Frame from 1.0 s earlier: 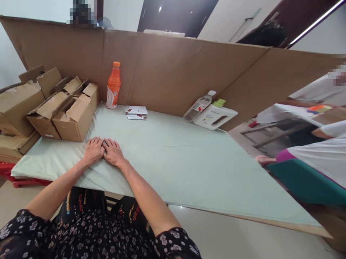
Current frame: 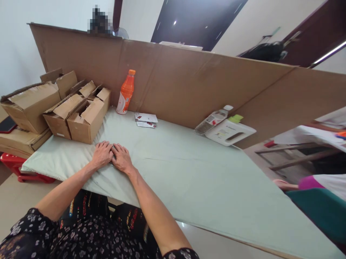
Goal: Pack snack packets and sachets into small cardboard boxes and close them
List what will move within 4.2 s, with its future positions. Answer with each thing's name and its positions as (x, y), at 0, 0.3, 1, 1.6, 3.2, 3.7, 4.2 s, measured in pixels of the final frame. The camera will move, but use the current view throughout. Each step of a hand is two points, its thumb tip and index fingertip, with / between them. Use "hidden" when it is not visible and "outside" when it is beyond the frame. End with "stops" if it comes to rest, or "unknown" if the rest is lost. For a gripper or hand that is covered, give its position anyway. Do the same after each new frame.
small stack of white sachets: hidden hidden hidden (85, 113) (140, 103) (119, 108) (119, 108)
red snack packet: hidden hidden hidden (89, 109) (89, 109) (86, 115) (96, 80)
left hand: (114, 152)/(113, 146) (115, 151)/(113, 145) (92, 133)/(86, 114) (92, 129)/(98, 123) (91, 132)/(96, 125) stops
right hand: (111, 155)/(109, 148) (111, 156)/(109, 148) (112, 159)/(111, 152) (116, 145)/(113, 145) (148, 96)/(147, 95) (90, 115)/(89, 118) (113, 84)/(109, 86)

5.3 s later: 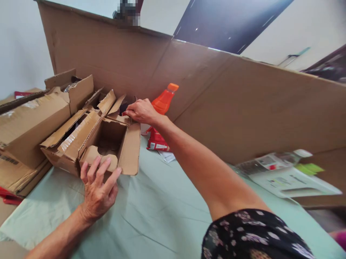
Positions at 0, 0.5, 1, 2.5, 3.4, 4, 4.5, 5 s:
small cardboard box: (109, 146) (109, 144) (110, 145) (111, 142) (109, 145) (111, 142) (111, 147) (101, 159)
red snack packet: hidden (127, 112) hidden (171, 124) (171, 130) stops
small pink snack packet: hidden hidden hidden hidden hidden (190, 133) (182, 166) hidden
left hand: (112, 178)/(120, 170) (112, 177)/(121, 170) (112, 177)/(120, 170) (114, 173)/(121, 168) (113, 177)/(121, 170) (113, 172)/(121, 166) (112, 177)/(121, 169) (82, 165)/(49, 150)
right hand: (127, 111)/(127, 115) (130, 112)/(126, 112) (124, 111)/(124, 112) (181, 120)/(175, 118) (121, 107)/(120, 110) (204, 110)/(203, 127) (168, 136)/(164, 139) (72, 130)/(83, 138)

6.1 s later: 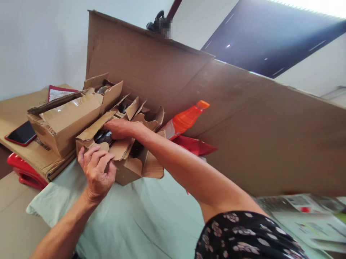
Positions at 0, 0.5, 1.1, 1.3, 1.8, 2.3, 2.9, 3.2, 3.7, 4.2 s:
small taped cardboard box: (104, 140) (103, 138) (104, 138) (103, 138) (104, 138) (103, 138) (101, 134) (98, 131) (103, 131) (107, 135)
bunch of white and brown sachets: (104, 137) (104, 135) (105, 135) (105, 135) (105, 135) (102, 136) (103, 128) (175, 98) (190, 185) (190, 185)
left hand: (109, 158)/(114, 157) (108, 158)/(114, 157) (108, 157)/(114, 157) (109, 158)/(114, 157) (109, 158)/(115, 157) (108, 158)/(114, 158) (112, 154)/(78, 134) (110, 151)/(78, 130) (108, 153)/(81, 131) (112, 161)/(87, 138)
right hand: (113, 133)/(100, 133) (114, 130)/(106, 128) (115, 134)/(103, 132) (116, 134)/(104, 132) (113, 134)/(103, 129) (110, 131)/(104, 132) (114, 117)/(108, 121) (199, 97)/(190, 106) (213, 161)/(207, 156) (119, 138)/(109, 138)

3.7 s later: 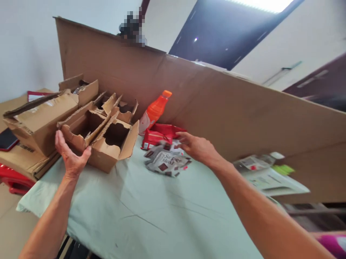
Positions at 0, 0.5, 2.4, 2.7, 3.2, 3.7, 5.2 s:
white and orange packet: (93, 137) (94, 139) hidden hidden hidden hidden (180, 148)
left hand: (90, 148)/(60, 131) (93, 154)/(66, 136) (87, 150)/(60, 133) (87, 150)/(60, 133) (88, 150)/(62, 134) (89, 149)/(63, 134) (90, 148)/(69, 130)
right hand: (177, 141)/(173, 138) (96, 133)/(88, 134) unknown

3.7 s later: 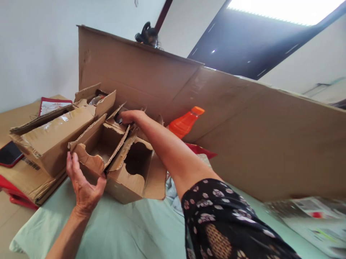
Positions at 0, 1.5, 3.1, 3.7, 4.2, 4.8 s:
small taped cardboard box: (100, 146) (101, 143) (103, 148) (104, 145) (109, 139) (102, 148)
small cardboard box: (119, 118) (129, 114) (123, 118) (125, 115) stops
white sachet: hidden (181, 97) (200, 164) stops
red and white snack packet: hidden (132, 116) hidden (147, 91) (277, 178) (223, 219)
left hand: (103, 172)/(74, 154) (104, 170)/(82, 149) (106, 171)/(82, 151) (106, 172)/(82, 150) (112, 171)/(88, 149) (104, 176)/(75, 156)
right hand: (124, 125)/(118, 123) (200, 94)/(191, 97) (126, 124)/(119, 125) (156, 87)/(150, 90) (303, 181)/(288, 176) (222, 186)/(214, 185)

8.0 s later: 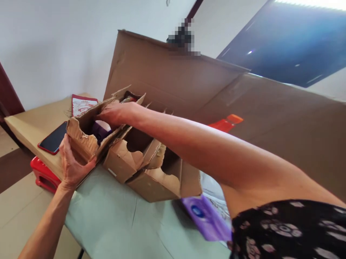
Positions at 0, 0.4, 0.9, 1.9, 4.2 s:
long taped cardboard box: (92, 132) (79, 132) (90, 125) (96, 133) (146, 130)
small cardboard box: (130, 97) (130, 97) (130, 97) (125, 107) (199, 98)
purple tissue pack: (207, 217) (207, 217) (207, 217) (207, 217) (245, 237)
purple tissue pack: (104, 119) (107, 101) (266, 194) hidden (254, 224)
left hand: (96, 156)/(66, 134) (97, 154)/(65, 131) (96, 152)/(63, 129) (96, 156)/(67, 135) (203, 228)/(192, 193)

